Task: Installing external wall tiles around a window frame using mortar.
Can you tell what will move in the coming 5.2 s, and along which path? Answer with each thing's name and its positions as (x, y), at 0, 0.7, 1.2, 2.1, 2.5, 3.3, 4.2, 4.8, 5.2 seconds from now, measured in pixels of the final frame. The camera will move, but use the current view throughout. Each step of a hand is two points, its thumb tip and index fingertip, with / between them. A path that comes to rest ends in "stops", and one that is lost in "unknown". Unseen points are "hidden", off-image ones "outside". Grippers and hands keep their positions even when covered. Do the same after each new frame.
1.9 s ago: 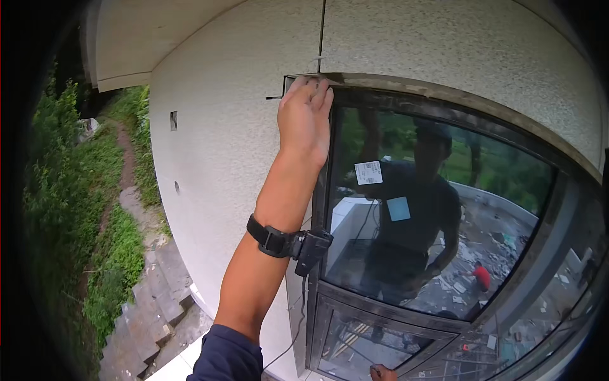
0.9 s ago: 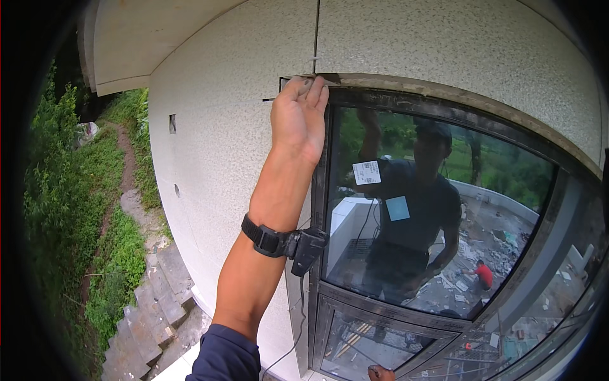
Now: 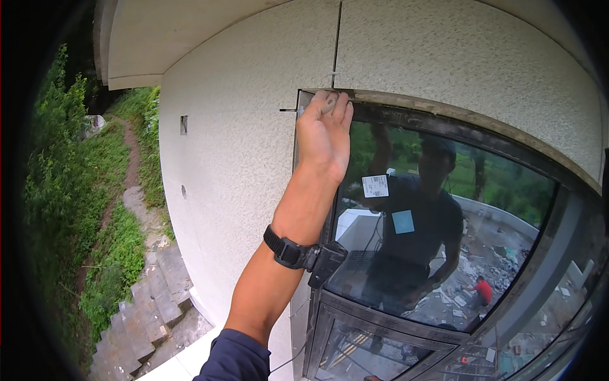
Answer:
left hand: (332, 101)/(327, 92) (335, 133)/(330, 118) (347, 305)/(351, 301) (340, 122)/(316, 102) (339, 119)/(314, 97) (323, 127)/(307, 107) (332, 116)/(316, 99) (341, 118)/(328, 104) (350, 119)/(334, 103)
right hand: outside/(367, 380) outside outside outside outside outside outside stops

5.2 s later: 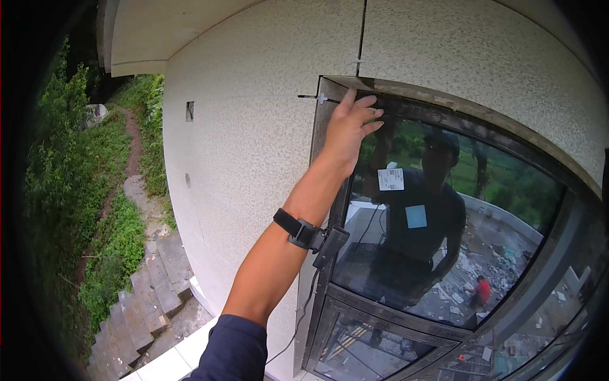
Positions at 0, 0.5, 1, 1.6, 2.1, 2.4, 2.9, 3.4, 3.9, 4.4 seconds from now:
left hand: (370, 109)/(352, 92) (379, 123)/(351, 97) (389, 121)/(355, 88) (395, 122)/(360, 88) (397, 123)/(363, 88) (392, 122)/(359, 89) (388, 118)/(353, 86) (387, 118)/(353, 86) (387, 118)/(355, 87) (376, 114)/(343, 85)

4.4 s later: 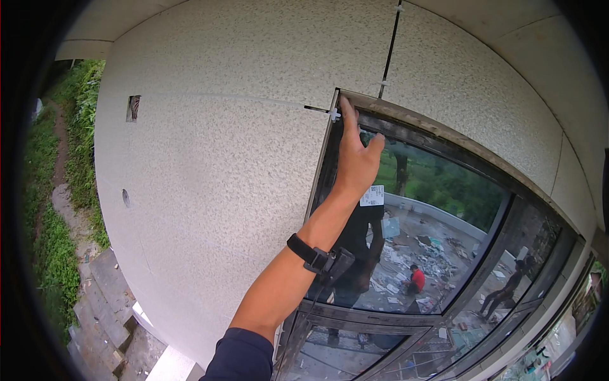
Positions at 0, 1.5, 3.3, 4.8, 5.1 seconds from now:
left hand: (379, 136)/(342, 99) outside outside outside (416, 377)/(415, 373)

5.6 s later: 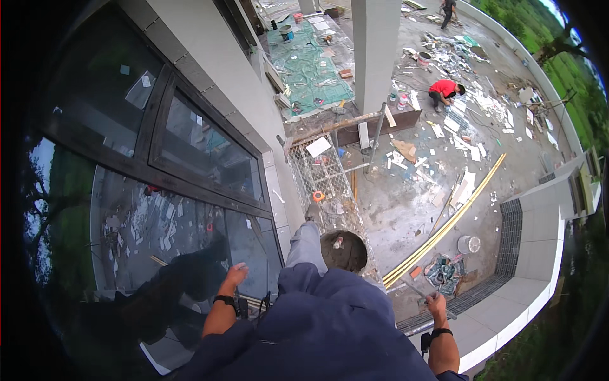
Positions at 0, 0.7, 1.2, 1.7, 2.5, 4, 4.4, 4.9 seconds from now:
left hand: (247, 269)/(246, 264) (251, 187)/(253, 187) (267, 141)/(267, 139) (299, 121)/(299, 120) (322, 154)/(328, 151) (347, 115)/(357, 118) (320, 117)/(318, 126) (330, 110)/(334, 118)
right hand: (427, 297)/(429, 300) (425, 231)/(427, 241) (370, 205)/(371, 214) (343, 181)/(342, 187) (259, 275)/(264, 276) (332, 145)/(341, 152) (330, 144)/(339, 155) (323, 151)/(327, 161)

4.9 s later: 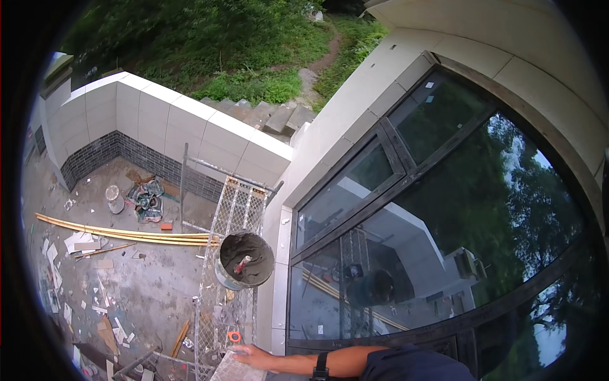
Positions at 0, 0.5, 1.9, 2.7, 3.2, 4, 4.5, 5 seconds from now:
rectangular off-white tile: (236, 371) (241, 375) (259, 372) (234, 319) (234, 335) (227, 342) (239, 349) (230, 350)
red-handled trowel: (244, 262) (244, 262) (244, 262) (244, 262) (242, 270) (251, 251) (244, 257) (240, 265)
left hand: outside outside (254, 376)/(247, 365) (235, 294)/(223, 295) (228, 307)/(218, 310) (220, 312)/(211, 316) (230, 319)/(221, 324) (223, 316)/(214, 321)
right hand: (231, 357)/(228, 348) (234, 358)/(230, 350) (238, 346)/(231, 336) (252, 265)/(253, 262) (251, 270)/(251, 269) (268, 256)/(268, 251) (257, 260)/(255, 257) (255, 272)/(255, 267)

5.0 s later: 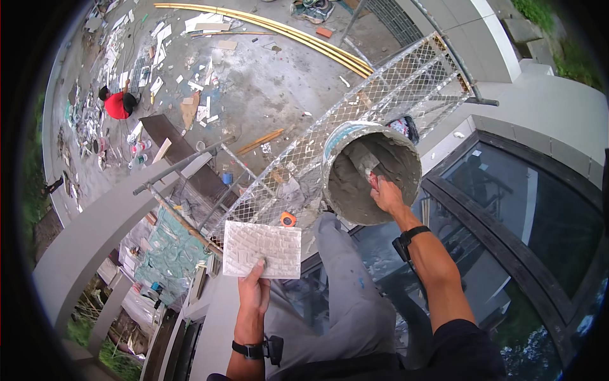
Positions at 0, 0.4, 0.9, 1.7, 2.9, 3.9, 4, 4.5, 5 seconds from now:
rectangular off-white tile: (262, 250) (251, 245) (209, 268) (133, 352) outside outside outside hidden hidden
red-handled trowel: (364, 164) (369, 196) (261, 266) (115, 285) outside outside hidden outside outside
left hand: (261, 262)/(251, 246) (249, 258)/(242, 239) (173, 265)/(198, 245) (118, 357)/(115, 332) (101, 376)/(107, 363) unknown
right hand: (374, 191)/(380, 183) (388, 233)/(394, 224) (334, 323)/(329, 312) (196, 307)/(169, 288) outside unknown

